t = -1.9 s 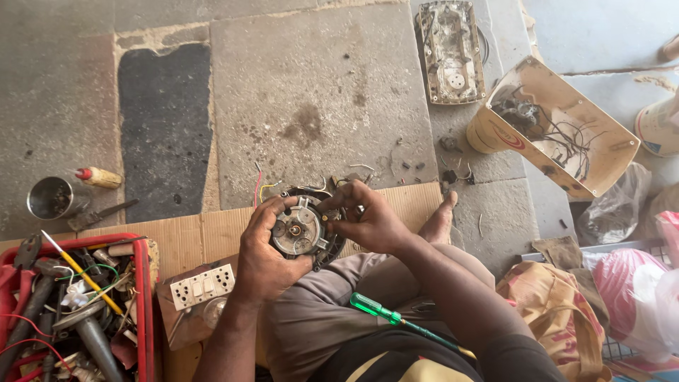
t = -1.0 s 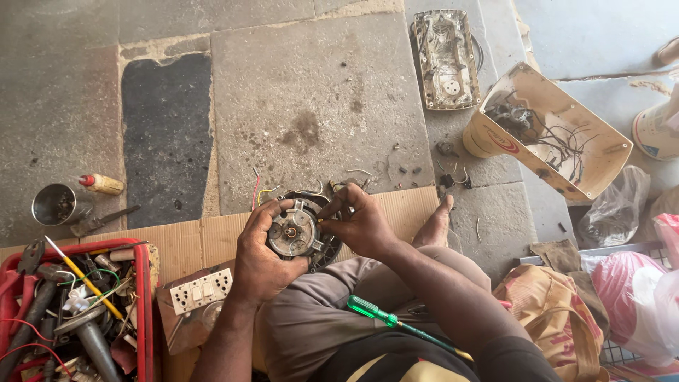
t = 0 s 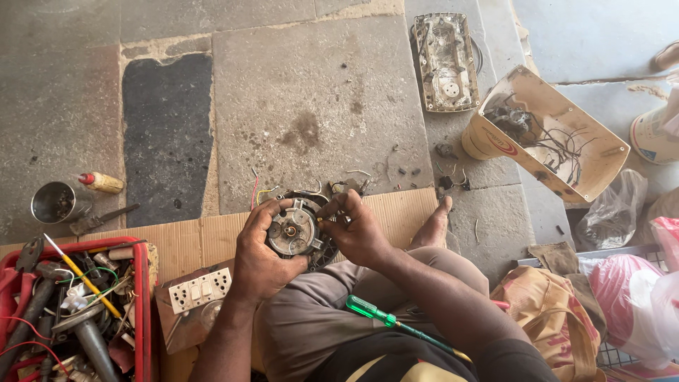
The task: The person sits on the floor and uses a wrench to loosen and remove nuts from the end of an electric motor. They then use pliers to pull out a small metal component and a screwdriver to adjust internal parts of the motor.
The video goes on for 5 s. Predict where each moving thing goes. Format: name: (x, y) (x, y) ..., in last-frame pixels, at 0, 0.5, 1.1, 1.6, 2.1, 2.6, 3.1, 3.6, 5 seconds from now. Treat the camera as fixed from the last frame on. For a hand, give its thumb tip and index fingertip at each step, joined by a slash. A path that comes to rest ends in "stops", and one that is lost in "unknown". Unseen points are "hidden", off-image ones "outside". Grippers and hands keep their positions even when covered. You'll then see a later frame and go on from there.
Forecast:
round electric motor on black base: (293, 230) (284, 246) (285, 247) (288, 254) (289, 253) (289, 250) (289, 247) (291, 251) (294, 253)
silver combination wrench: (341, 218) (335, 231) (340, 225) (343, 231) (343, 231) (342, 235) (343, 231) (342, 230) (346, 235)
small brass nut: (319, 221) (313, 233) (315, 232) (319, 238) (320, 237) (318, 236) (318, 233) (320, 235) (323, 238)
left hand: (306, 260)/(293, 208) (295, 272)/(283, 218) (297, 275)/(281, 217) (299, 279)/(284, 222) (301, 278)/(285, 221) (298, 276)/(285, 220) (299, 272)/(286, 218) (302, 274)/(288, 219) (306, 277)/(288, 222)
right hand: (322, 230)/(329, 213) (312, 238)/(324, 225) (314, 239)/(326, 220) (320, 243)/(329, 228) (322, 243)/(330, 228) (319, 242)/(332, 231) (320, 242)/(328, 224) (324, 243)/(337, 222) (323, 243)/(339, 231)

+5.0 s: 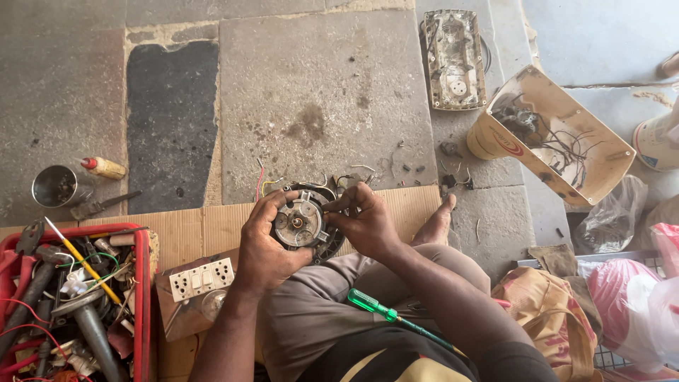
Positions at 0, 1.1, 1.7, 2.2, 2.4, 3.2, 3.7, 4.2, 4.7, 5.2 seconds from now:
round electric motor on black base: (300, 223) (298, 221) (303, 223) (303, 222) (302, 222) (289, 225) (284, 224) (285, 225) (292, 230) (296, 230)
silver combination wrench: (347, 211) (346, 209) (349, 211) (350, 211) (348, 212) (333, 218) (328, 218) (327, 218) (338, 217) (339, 219)
left hand: (311, 245)/(296, 195) (307, 244)/(294, 195) (310, 247)/(298, 196) (311, 246)/(298, 194) (311, 245)/(299, 195) (297, 248)/(284, 195) (297, 249)/(280, 195) (298, 248)/(282, 197) (303, 252)/(286, 201) (307, 251)/(289, 201)
right hand: (326, 218)/(340, 207) (324, 216)/(335, 205) (328, 220)/(338, 206) (332, 220)/(344, 207) (330, 220)/(345, 206) (315, 222)/(321, 212) (312, 219)/(323, 211) (313, 222)/(323, 206) (320, 225)/(332, 208) (325, 228)/(337, 207)

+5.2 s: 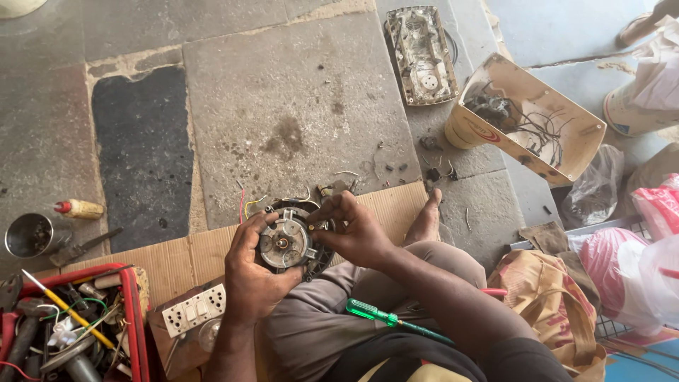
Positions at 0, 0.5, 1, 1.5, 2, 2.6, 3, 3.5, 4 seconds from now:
silver combination wrench: (328, 225) (357, 203) (373, 170) (326, 180) (345, 191) (373, 257) (402, 192) (338, 175) (325, 181)
small brass nut: (311, 227) (316, 224) (321, 222) stops
left hand: (299, 262)/(274, 214) (299, 261)/(274, 213) (304, 264)/(279, 213) (308, 259)/(282, 209) (309, 258)/(284, 208) (311, 256)/(283, 207) (310, 259)/(283, 207) (313, 260)/(287, 209) (313, 262)/(289, 211)
right hand: (315, 235)/(324, 214) (354, 203)/(359, 195) (367, 169)/(372, 136) (322, 171)/(329, 128) (353, 174)/(358, 155) (399, 273)/(388, 263) (402, 180)/(398, 180) (336, 148)/(336, 123) (311, 157)/(314, 130)

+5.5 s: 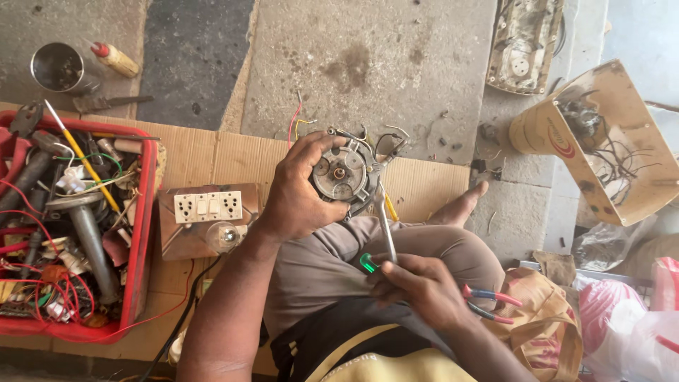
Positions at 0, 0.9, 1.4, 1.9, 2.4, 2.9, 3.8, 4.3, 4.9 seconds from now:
silver combination wrench: (386, 228) (431, 165) (391, 130) (369, 131) (377, 212) (489, 198) (365, 130) (382, 217) (329, 195)
left hand: (345, 200)/(342, 140) (330, 209)/(326, 146) (344, 207)/(340, 146) (345, 206)/(343, 145) (346, 204)/(342, 142) (342, 201)/(347, 142) (346, 206)/(345, 146) (349, 202)/(347, 146) (323, 191)/(311, 141)
right hand: (392, 266)/(376, 266) (459, 129)/(454, 112) (411, 96)/(401, 79) (375, 94)/(363, 78) (388, 248)/(381, 253) (510, 191)/(505, 188) (361, 102)/(363, 82) (398, 240)/(392, 244) (372, 229)/(367, 221)

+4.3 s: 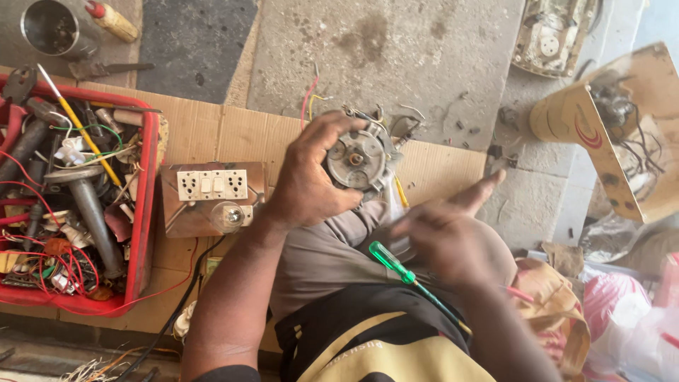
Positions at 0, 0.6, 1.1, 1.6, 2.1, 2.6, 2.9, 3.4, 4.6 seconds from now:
silver combination wrench: (393, 202) (336, 176) (301, 160) (299, 189) (418, 234) (439, 114) (417, 107) (417, 118) (505, 142)
left hand: (360, 187)/(362, 126) (334, 175)/(323, 119) (322, 149)/(309, 169) (298, 185)/(305, 183) (408, 258)/(402, 248) (380, 217)/(325, 137) (395, 209)/(342, 131) (389, 196)/(339, 129) (367, 194)/(338, 127)
right hand: (408, 226)/(401, 229) (380, 213)/(375, 204) (432, 192)/(427, 186) (440, 188)/(435, 181) (419, 232)/(409, 226) (450, 93)/(475, 52) (417, 86)/(432, 43) (429, 99)/(444, 73) (522, 116)/(529, 95)

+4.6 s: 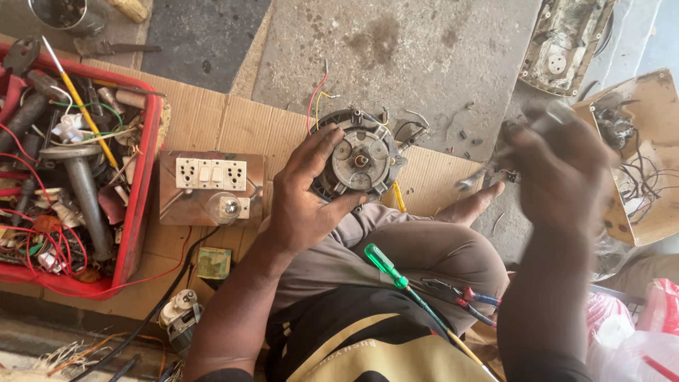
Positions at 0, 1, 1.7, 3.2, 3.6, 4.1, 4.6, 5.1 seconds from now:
silver combination wrench: (504, 157) (427, 160) (515, 190) (426, 180) (407, 216) (456, 142) (412, 118) (415, 129)
left hand: (363, 198)/(340, 129) (377, 196)/(342, 131) (365, 196)/(340, 132) (386, 197)/(336, 136) (383, 190)/(336, 131) (378, 199)/(339, 133) (380, 203)/(337, 135) (380, 195)/(338, 132)
right hand: (523, 133)/(531, 113) (442, 156)/(454, 131) (519, 207)/(518, 194) (448, 189)/(443, 196) (414, 245)/(408, 242) (482, 124)/(476, 136) (412, 95)/(419, 110) (419, 115)/(414, 119)

